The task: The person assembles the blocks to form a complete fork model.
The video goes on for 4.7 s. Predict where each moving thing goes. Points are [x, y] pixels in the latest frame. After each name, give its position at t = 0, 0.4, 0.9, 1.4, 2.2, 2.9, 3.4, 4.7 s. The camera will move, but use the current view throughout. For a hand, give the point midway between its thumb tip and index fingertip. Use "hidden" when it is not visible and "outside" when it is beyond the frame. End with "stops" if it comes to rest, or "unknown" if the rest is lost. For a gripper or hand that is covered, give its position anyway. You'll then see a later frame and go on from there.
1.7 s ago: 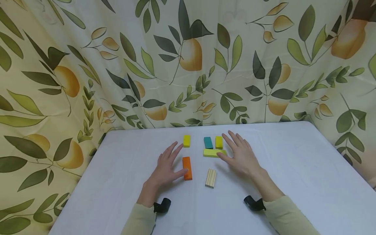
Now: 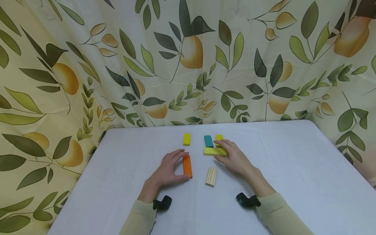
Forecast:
left hand: [196, 164] [196, 166] [196, 167] [196, 167] [196, 167] [197, 166] [197, 165] [204, 165]

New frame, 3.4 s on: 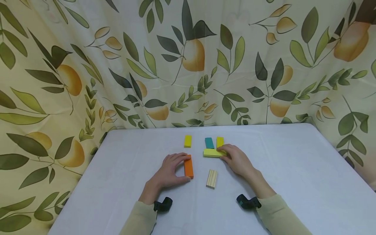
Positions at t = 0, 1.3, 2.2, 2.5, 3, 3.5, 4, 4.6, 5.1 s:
orange block: [189, 166] [195, 167] [197, 168] [198, 168] [198, 168] [199, 168] [201, 168] stops
long yellow block: [214, 153] [211, 152] [208, 152] [208, 152] [207, 151] stops
left hand: [198, 167] [205, 167] [207, 167] unknown
right hand: [225, 153] [222, 153] [218, 152] stops

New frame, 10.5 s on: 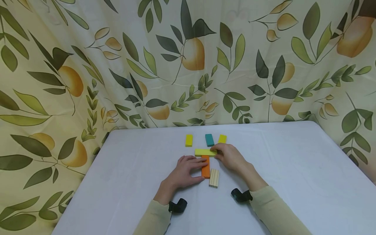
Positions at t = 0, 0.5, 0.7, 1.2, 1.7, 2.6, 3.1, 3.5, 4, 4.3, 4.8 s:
left hand: [213, 170] [212, 168] [211, 166] [210, 162] [212, 158] [214, 161] stops
right hand: [219, 153] [220, 154] [221, 153] [221, 155] [220, 161] [218, 175] [219, 179] [219, 181] [220, 180] [220, 179] [222, 176]

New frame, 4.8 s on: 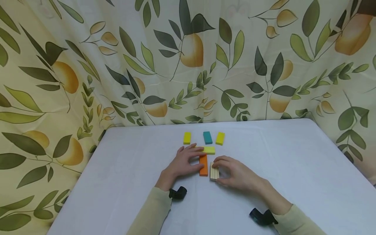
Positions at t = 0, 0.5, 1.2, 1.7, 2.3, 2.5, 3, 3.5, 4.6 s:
natural wood striped block: [214, 172] [214, 171] [211, 173] [209, 176] [205, 181] [205, 183] stops
right hand: [220, 174] [220, 174] [217, 175] [215, 179] [213, 185] [212, 186] stops

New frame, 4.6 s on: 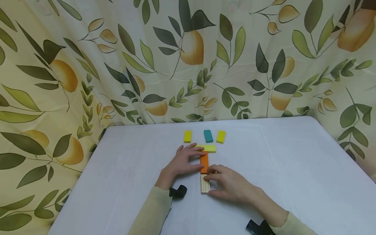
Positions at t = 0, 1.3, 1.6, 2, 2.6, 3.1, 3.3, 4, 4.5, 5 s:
right hand: [213, 187] [213, 185] [213, 185] [213, 185] [213, 185] [216, 176] [218, 169] [222, 147] [224, 139] [226, 136]

